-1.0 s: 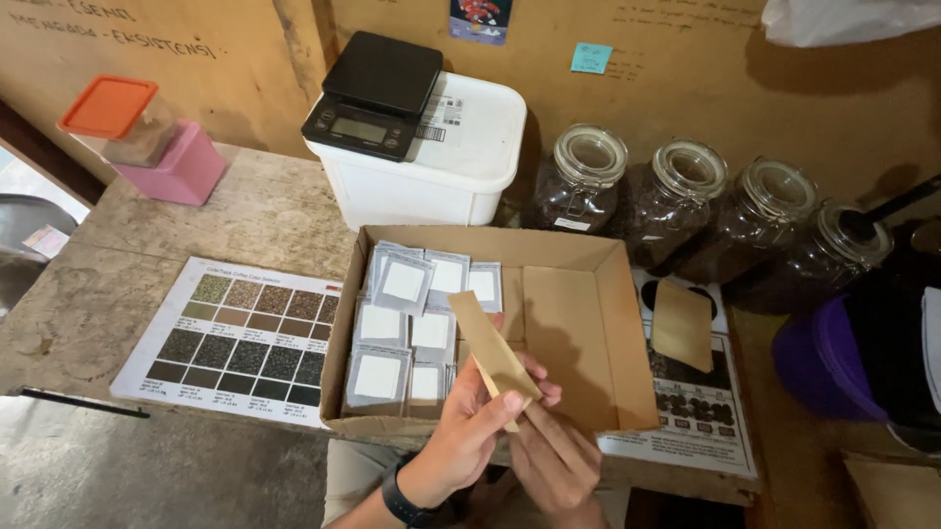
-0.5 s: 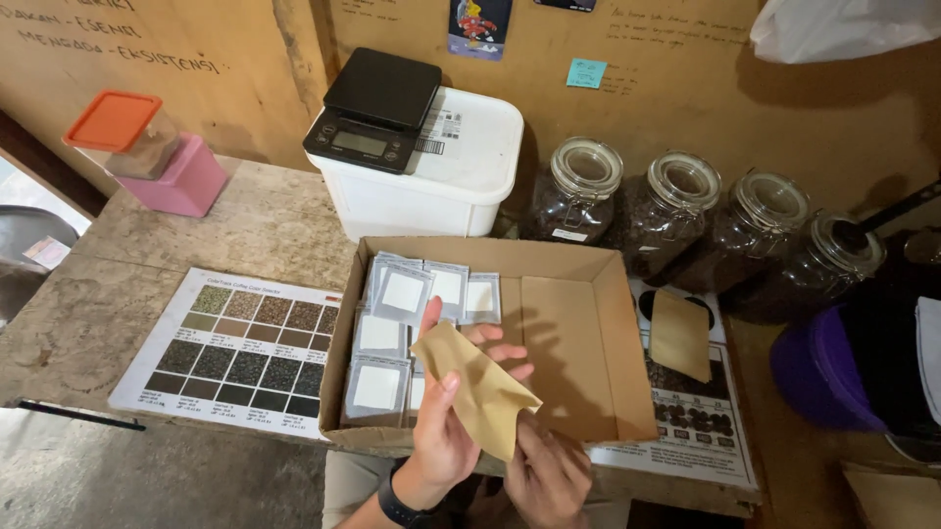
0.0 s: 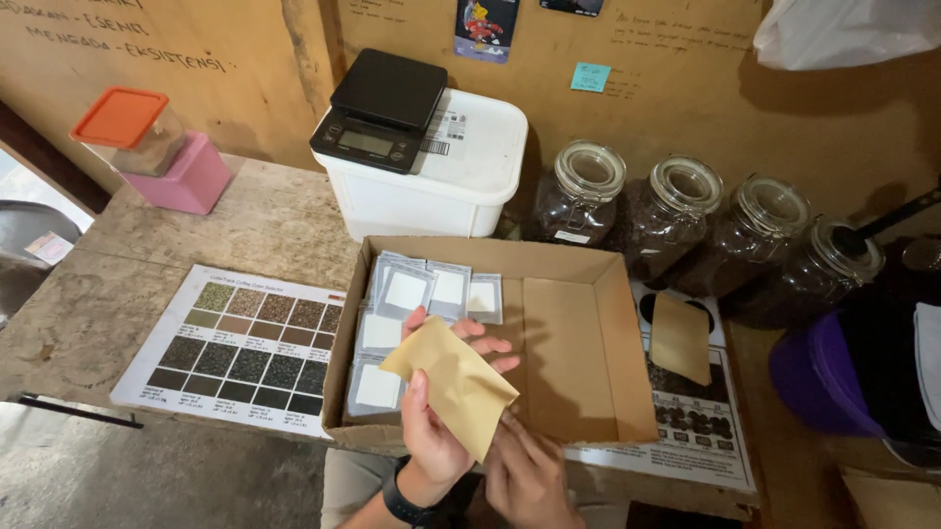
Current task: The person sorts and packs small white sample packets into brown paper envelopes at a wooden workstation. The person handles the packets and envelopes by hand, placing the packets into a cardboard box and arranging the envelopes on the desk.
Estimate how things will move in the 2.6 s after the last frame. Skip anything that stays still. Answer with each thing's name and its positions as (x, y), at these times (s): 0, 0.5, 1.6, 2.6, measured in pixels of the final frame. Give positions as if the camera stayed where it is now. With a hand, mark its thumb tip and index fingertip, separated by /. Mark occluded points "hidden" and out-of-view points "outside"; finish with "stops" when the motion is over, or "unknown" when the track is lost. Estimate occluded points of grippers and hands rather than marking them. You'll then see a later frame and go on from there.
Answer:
brown paper envelope: (453, 385) (451, 379) (477, 389) (393, 360)
left hand: (418, 374)/(431, 315) (398, 374)/(425, 305) (462, 388)/(466, 304) (379, 333)/(376, 306)
right hand: (502, 442)/(488, 422) (498, 448)/(488, 416) (494, 452)/(489, 433) (475, 443)/(455, 441)

